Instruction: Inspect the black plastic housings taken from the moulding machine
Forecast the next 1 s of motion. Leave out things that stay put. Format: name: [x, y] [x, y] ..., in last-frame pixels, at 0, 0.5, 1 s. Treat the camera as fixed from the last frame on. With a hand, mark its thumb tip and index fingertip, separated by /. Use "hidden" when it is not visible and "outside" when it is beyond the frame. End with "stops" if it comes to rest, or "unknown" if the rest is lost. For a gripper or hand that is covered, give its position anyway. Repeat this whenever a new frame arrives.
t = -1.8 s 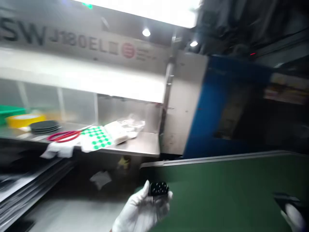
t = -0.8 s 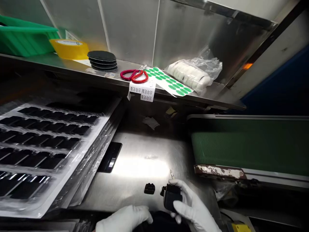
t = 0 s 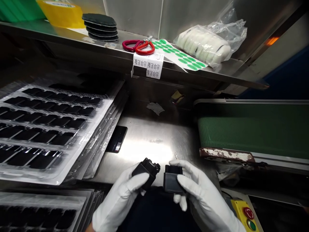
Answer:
black plastic housing: [144, 175] [153, 179] [158, 184]
black plastic housing: [173, 179] [176, 181] [180, 184]
left hand: [153, 171]/[153, 183] [162, 177]/[170, 175] [167, 179]/[176, 191]
right hand: [177, 175]/[169, 166] [178, 180]/[172, 166] [172, 208]/[171, 171]

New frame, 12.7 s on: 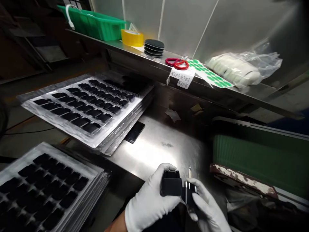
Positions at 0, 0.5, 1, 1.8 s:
black plastic housing: [171, 184] [177, 191] [172, 190] [175, 198]
black plastic housing: [191, 195] [196, 201] [190, 201] [198, 214]
left hand: [182, 200]/[178, 175] [180, 205]/[181, 185] [176, 201]/[176, 181] [183, 217]/[184, 192]
right hand: [191, 194]/[187, 182] [199, 201]/[191, 183] [199, 192]/[188, 178] [202, 219]/[194, 189]

